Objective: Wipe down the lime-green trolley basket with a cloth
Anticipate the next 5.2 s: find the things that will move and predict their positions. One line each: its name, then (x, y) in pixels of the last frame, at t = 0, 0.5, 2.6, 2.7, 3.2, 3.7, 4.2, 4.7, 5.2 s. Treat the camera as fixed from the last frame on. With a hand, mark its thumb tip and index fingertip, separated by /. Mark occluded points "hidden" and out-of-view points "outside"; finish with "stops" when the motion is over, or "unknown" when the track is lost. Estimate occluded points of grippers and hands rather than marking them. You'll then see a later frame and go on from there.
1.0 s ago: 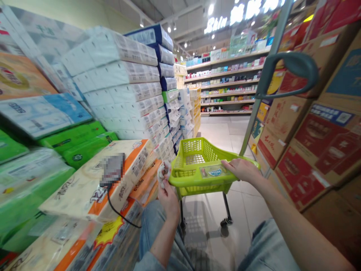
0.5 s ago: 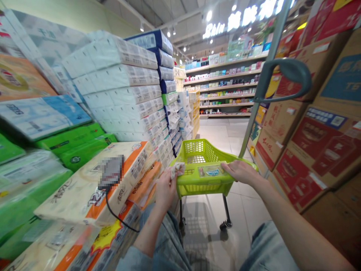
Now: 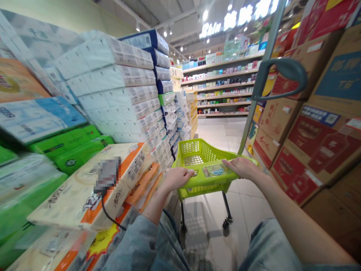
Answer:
patterned white cloth: (189, 172) (207, 177) (219, 167) (215, 168) (188, 175) (188, 175) (187, 171) (185, 168) (187, 172)
left hand: (193, 171)/(188, 179) (208, 175)/(206, 183) (220, 173)/(225, 166) unknown
right hand: (223, 161)/(233, 171) (228, 155)/(236, 168) (239, 153)/(242, 164) (238, 153)/(241, 164) (236, 154)/(238, 163) (233, 153)/(237, 162) (233, 153)/(237, 161) (236, 154)/(239, 162) (230, 152)/(234, 160)

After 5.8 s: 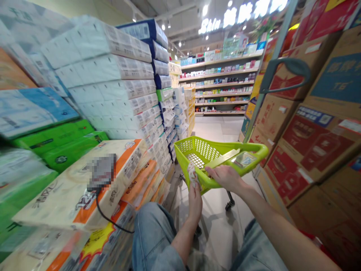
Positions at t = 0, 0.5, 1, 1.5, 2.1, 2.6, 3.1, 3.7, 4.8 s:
lime-green shopping trolley: (206, 161) (208, 161) (204, 162) (205, 162) (202, 164) (199, 166) (200, 165) (201, 165) (201, 161)
patterned white cloth: (192, 173) (192, 160) (202, 166) (207, 166) (200, 167) (188, 170) (200, 173) (192, 168) (185, 167)
left hand: (196, 181)/(194, 173) (192, 162)/(195, 160) (201, 168)/(205, 164) (204, 167)/(207, 165) (199, 170)/(203, 167) (187, 174)/(191, 167) (196, 176)/(203, 169) (189, 175)/(192, 164) (191, 175)/(190, 169)
right hand: (208, 168)/(212, 175) (210, 172)/(218, 183) (220, 168)/(229, 180) (216, 171)/(226, 182) (223, 170)/(234, 182) (224, 171)/(235, 183) (225, 171)/(237, 183) (225, 169)/(238, 181) (220, 170)/(231, 180)

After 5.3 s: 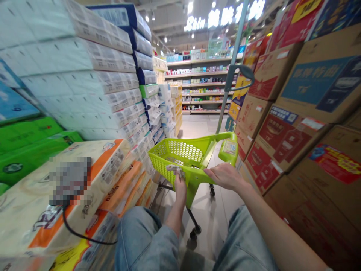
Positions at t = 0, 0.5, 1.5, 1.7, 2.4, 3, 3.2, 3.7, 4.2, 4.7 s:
patterned white cloth: (175, 170) (180, 179) (194, 167) (191, 168) (182, 170) (198, 178) (198, 177) (188, 174) stops
left hand: (182, 173)/(182, 169) (187, 186)/(187, 178) (193, 175)/(194, 164) unknown
right hand: (205, 169)/(215, 178) (204, 168)/(214, 177) (204, 167)/(213, 177) (203, 167)/(213, 177) (204, 168)/(213, 177) (217, 163)/(226, 173) (220, 162)/(229, 173) (215, 165)/(226, 174) (212, 166)/(221, 174) (203, 167)/(211, 175)

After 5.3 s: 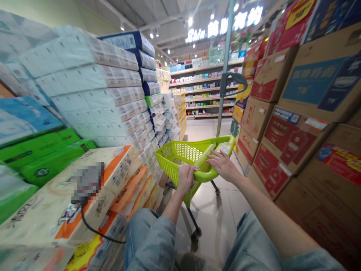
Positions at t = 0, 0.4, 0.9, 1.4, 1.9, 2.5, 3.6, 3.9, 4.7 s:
patterned white cloth: (193, 172) (198, 179) (194, 182) (193, 172) (214, 179) (202, 176) (191, 175) (194, 176) (183, 170)
left hand: (193, 167)/(198, 171) (200, 175)/(203, 175) (195, 169)/(197, 174) (204, 176)/(205, 171) (209, 166)/(207, 172) (196, 179)/(200, 173) (191, 165)/(193, 169) (193, 167)/(196, 171) (186, 175)/(183, 166)
right hand: (211, 161)/(205, 162) (208, 166)/(209, 168) (210, 158)/(206, 154) (212, 157)/(208, 153) (214, 157)/(209, 154) (217, 159)/(212, 156) (209, 172)/(220, 182) (214, 169)/(225, 179) (210, 167)/(221, 176)

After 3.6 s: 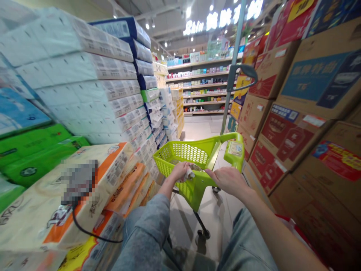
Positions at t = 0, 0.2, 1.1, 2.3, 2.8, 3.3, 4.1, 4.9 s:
lime-green shopping trolley: (192, 164) (192, 163) (188, 163) (184, 162) (183, 162) (183, 162) (182, 167) (186, 168)
patterned white cloth: (189, 172) (193, 174) (181, 167) hidden hidden hidden hidden (170, 170)
left hand: (189, 163)/(191, 166) (192, 165)/(194, 168) (184, 173)/(181, 163) unknown
right hand: (208, 170)/(219, 180) (213, 167)/(224, 177) (208, 165)/(220, 174) (200, 168)/(211, 175) (199, 168)/(210, 175) (202, 168)/(212, 175) (206, 171)/(217, 179) (212, 168)/(223, 176)

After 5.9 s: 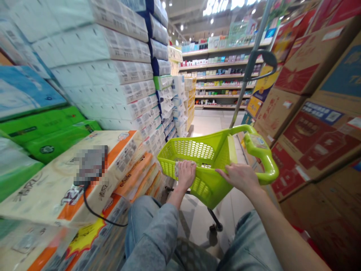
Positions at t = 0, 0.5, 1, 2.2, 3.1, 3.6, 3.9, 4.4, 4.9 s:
patterned white cloth: (178, 169) (192, 166) (195, 170) (188, 167) (180, 167) (166, 163) (182, 168) (183, 171) (186, 172)
left hand: (195, 166)/(194, 163) (195, 170)/(199, 165) (207, 173)/(211, 165) (197, 173)/(198, 171) (192, 171)/(196, 165) (173, 165)/(174, 160) (188, 177)/(186, 171) (190, 175)/(190, 177) (190, 174)/(191, 171)
right hand: (218, 169)/(231, 174) (222, 167)/(233, 173) (218, 168)/(227, 174) (221, 170)/(225, 175) (224, 170)/(228, 176) (225, 170)/(229, 175) (225, 169)/(229, 176) (224, 168)/(228, 174) (229, 167)/(234, 173)

